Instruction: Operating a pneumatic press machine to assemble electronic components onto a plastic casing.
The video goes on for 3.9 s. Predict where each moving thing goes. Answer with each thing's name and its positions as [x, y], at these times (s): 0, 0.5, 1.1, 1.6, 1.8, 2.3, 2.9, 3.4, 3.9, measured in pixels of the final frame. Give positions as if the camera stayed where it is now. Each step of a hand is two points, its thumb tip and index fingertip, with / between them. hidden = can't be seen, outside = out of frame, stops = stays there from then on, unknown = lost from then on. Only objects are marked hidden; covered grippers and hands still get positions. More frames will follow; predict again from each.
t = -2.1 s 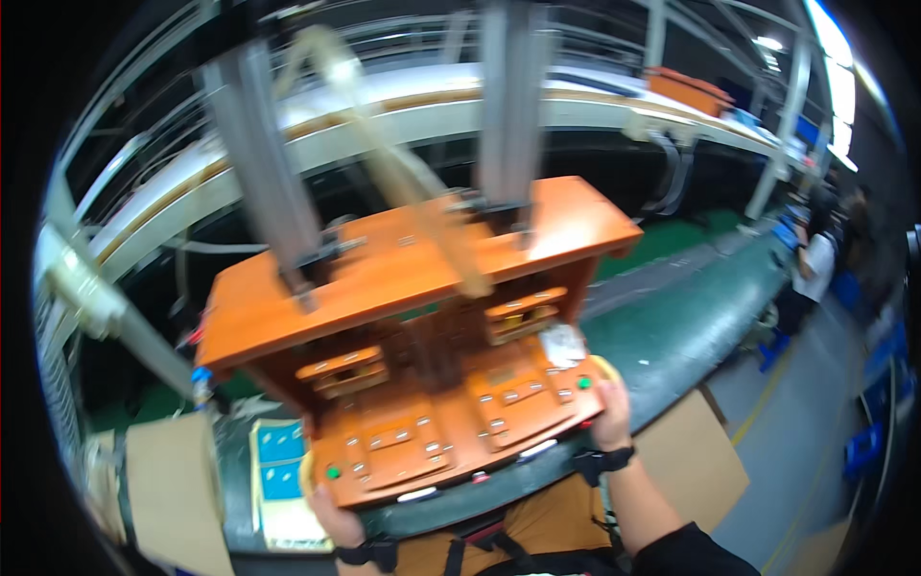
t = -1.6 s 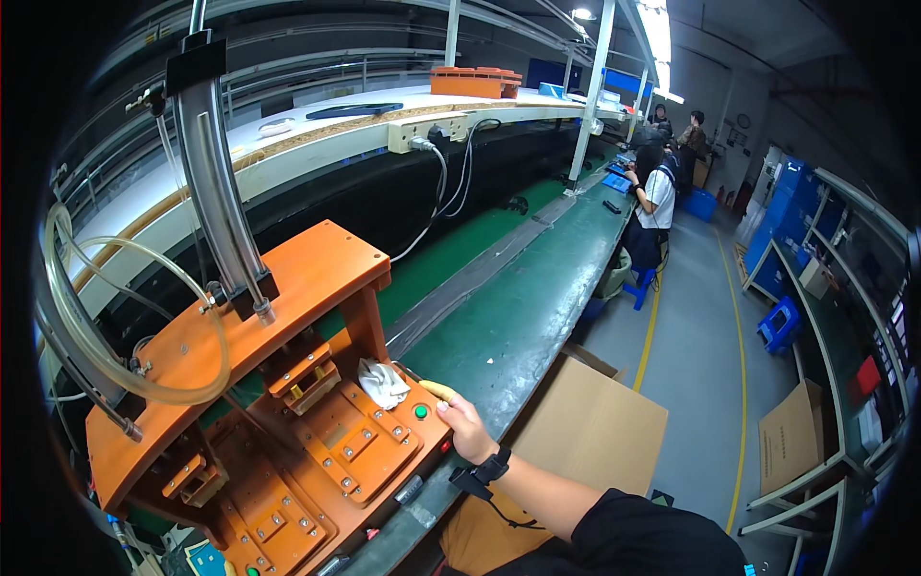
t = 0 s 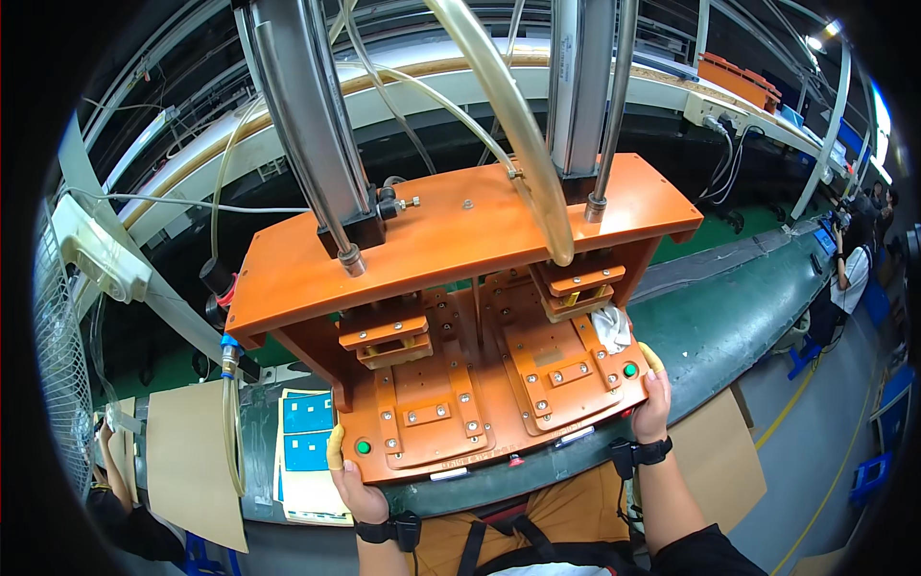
blue adhesive film: [307, 451] [307, 451] [307, 451] [307, 451] [307, 451] [307, 451] [309, 451] [220, 450] [406, 525]
left hand: [347, 462]/[340, 428] [346, 464]/[339, 430] [341, 464]/[336, 431] [348, 491]/[323, 466] [335, 489]/[323, 470] [350, 471]/[335, 452] [331, 458]/[327, 454] [206, 465]/[210, 463] [353, 488]/[356, 480]
right hand: [650, 373]/[640, 345] [649, 371]/[639, 345] [644, 374]/[636, 348] [656, 370]/[644, 350] [657, 366]/[644, 344] [640, 406]/[636, 384] [380, 546]/[364, 518] [367, 539]/[340, 504] [419, 538]/[402, 524]

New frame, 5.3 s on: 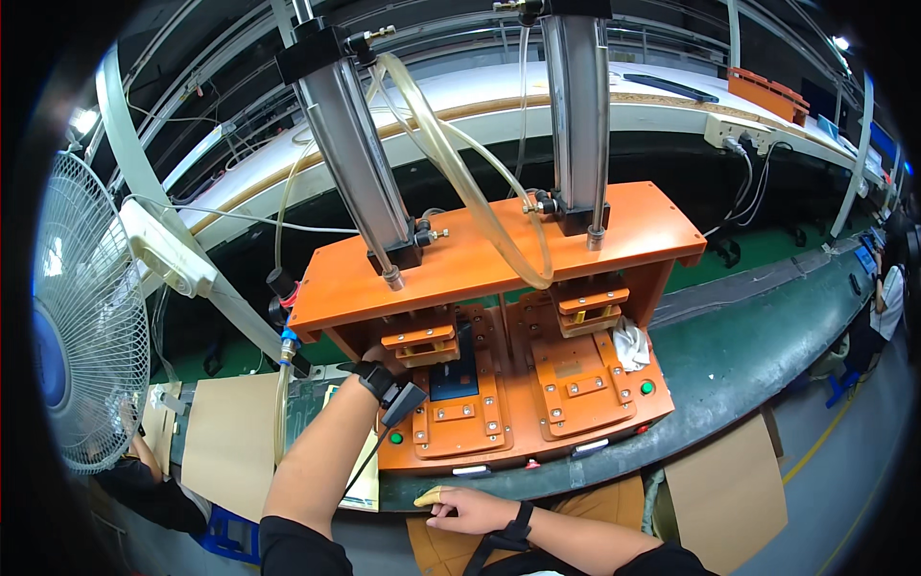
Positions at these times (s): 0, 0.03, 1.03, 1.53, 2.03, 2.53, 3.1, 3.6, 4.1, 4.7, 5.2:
black plastic casing: hidden hidden hidden hidden hidden hidden hidden hidden hidden [736, 328] [607, 452]
left hand: [429, 352]/[431, 336] [430, 352]/[431, 336] [387, 451]/[379, 428] [372, 443]/[375, 422] [374, 450]/[376, 423] [374, 449]/[374, 424] [371, 452]/[370, 430] [371, 453]/[375, 429] [369, 460]/[381, 439] [368, 447]/[381, 425] [543, 558]/[537, 522]
right hand: [433, 523]/[420, 503] [433, 523]/[420, 503] [549, 516]/[533, 500] [667, 389]/[658, 366] [668, 393]/[659, 367] [667, 393]/[658, 367] [670, 387]/[660, 369] [676, 297]/[679, 289] [662, 267]/[664, 273] [786, 394]/[754, 376] [690, 515]/[646, 508]

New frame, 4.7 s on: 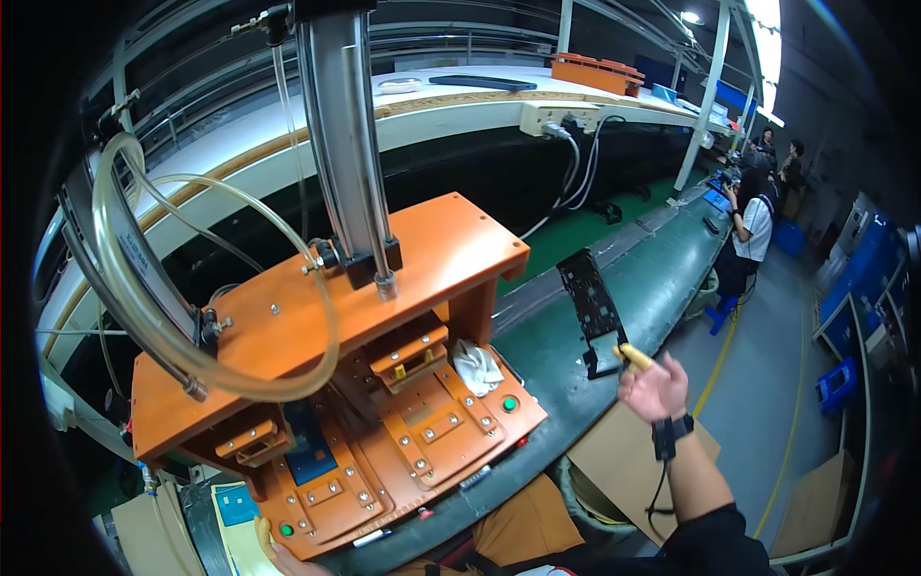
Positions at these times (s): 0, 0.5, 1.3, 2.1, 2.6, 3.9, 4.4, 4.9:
blue adhesive film: [236, 504] [236, 504] [236, 504] [236, 504] [236, 504] outside outside outside
pale yellow backing sheet: [243, 543] [243, 543] [243, 543] [243, 543] [243, 543] outside [528, 508] [586, 509]
black plastic casing: [591, 310] [497, 476] [322, 482] [315, 472] stops
left hand: [272, 543]/[273, 515] outside/[456, 573] [339, 530]/[303, 475] [301, 554]/[277, 520] outside/[289, 563] outside outside outside
right hand: [668, 355]/[626, 349] [614, 501]/[564, 514] [529, 519]/[469, 538] [452, 543]/[428, 539] [419, 557]/[399, 561] outside [572, 496]/[562, 488] [613, 516]/[604, 522]

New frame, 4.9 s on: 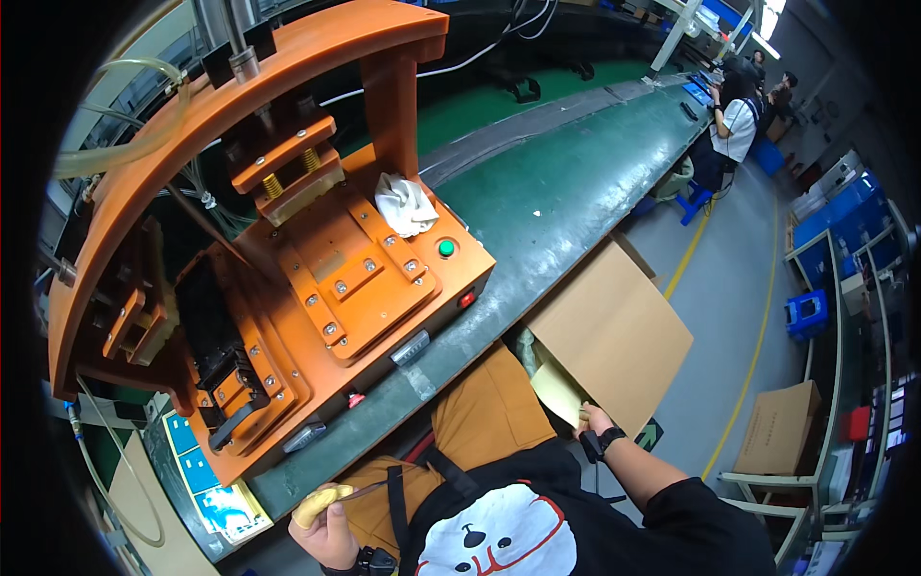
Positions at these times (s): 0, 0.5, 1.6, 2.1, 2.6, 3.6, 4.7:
blue adhesive film: [377, 485] [335, 504] [255, 350] [249, 338] [229, 348] stops
black plastic casing: [219, 353] [219, 353] [564, 174] [471, 149] hidden hidden hidden
black plastic casing: hidden hidden hidden hidden hidden [524, 99] [260, 405]
left hand: [332, 502]/[326, 492] [305, 514]/[298, 505] [203, 330]/[201, 308] [209, 332]/[210, 311] [218, 385]/[201, 349] [249, 424]/[220, 400] [330, 481]/[275, 427]
right hand: [584, 401]/[575, 408] [451, 415]/[434, 382] [639, 197]/[628, 190] [477, 138]/[468, 142] [470, 136]/[469, 139] [544, 113]/[536, 125] [373, 446]/[310, 432]

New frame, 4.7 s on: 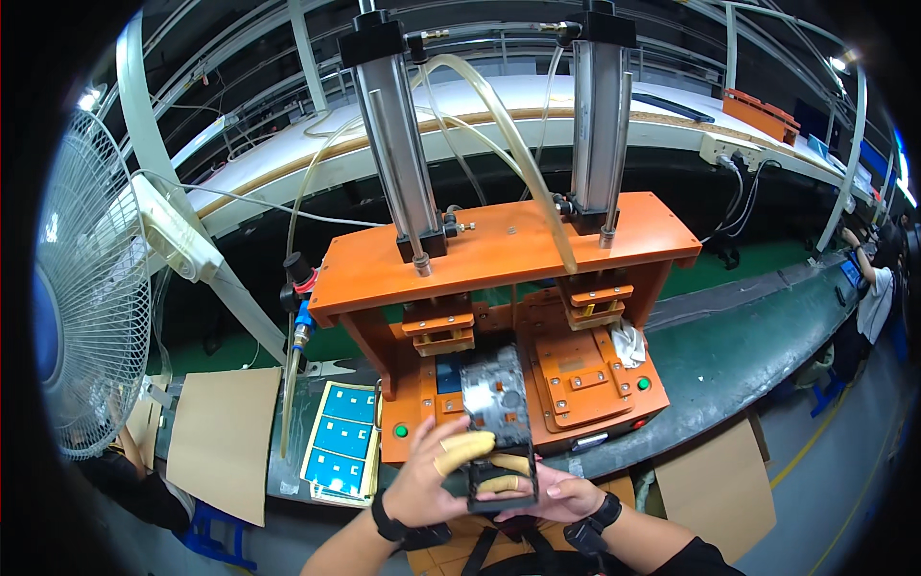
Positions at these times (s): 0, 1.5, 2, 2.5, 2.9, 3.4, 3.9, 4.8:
blue adhesive film: [449, 373] hidden hidden hidden hidden hidden [714, 350] hidden
blue adhesive film: [335, 471] [335, 471] [335, 471] [323, 465] [298, 497] [433, 437] [455, 392] [461, 388]
black plastic casing: [497, 425] [460, 394] [460, 394] [460, 394] [460, 394] [490, 385] [725, 354] hidden
left hand: [489, 498]/[489, 444] [352, 489]/[346, 475] [390, 507]/[382, 497] [298, 470]/[301, 472] [260, 503]/[263, 502] [392, 415]/[389, 413] [423, 355]/[426, 339] [431, 364]/[421, 343]
right hand: [550, 485]/[491, 462] [461, 526]/[438, 512] [397, 497]/[396, 502] [399, 496]/[400, 502] [421, 509]/[413, 483] [538, 424]/[537, 405] [774, 378]/[767, 378] [658, 302]/[658, 295]

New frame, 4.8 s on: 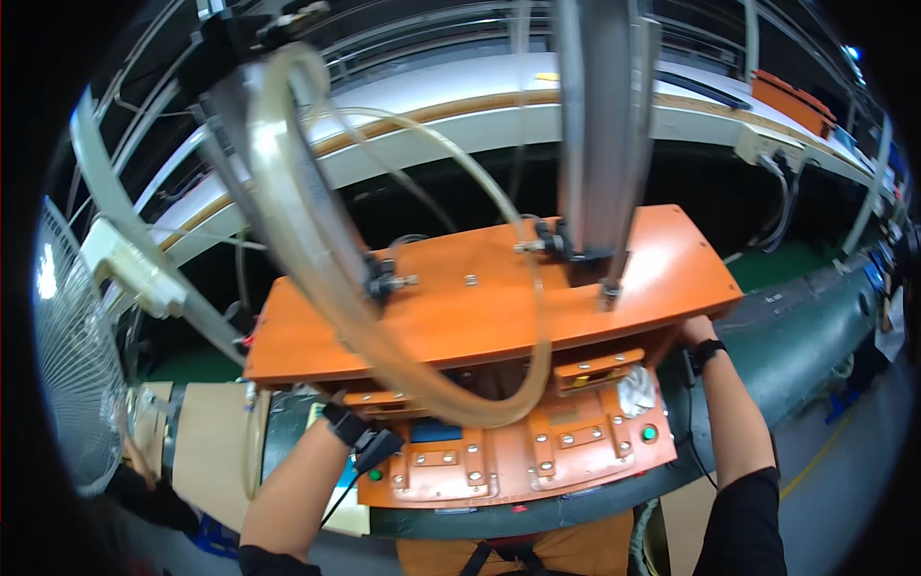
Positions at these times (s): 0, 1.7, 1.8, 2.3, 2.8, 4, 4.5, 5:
blue adhesive film: [322, 479] [322, 479] [322, 479] [322, 479] [322, 479] [337, 468] [253, 475] [411, 521]
black plastic casing: hidden [534, 502] [498, 499] [429, 443] stops
left hand: [405, 398]/[395, 373] outside/[515, 569] outside/[478, 549] [412, 488]/[418, 436] [418, 503]/[406, 446] [359, 483]/[360, 478] [238, 485]/[245, 483] [373, 480]/[380, 476]
right hand: [669, 310]/[669, 302] outside/[502, 552] [542, 572]/[474, 535] [517, 535]/[498, 521] [522, 542]/[509, 524] [397, 552]/[376, 526] [391, 559]/[371, 532] [480, 487]/[453, 473]

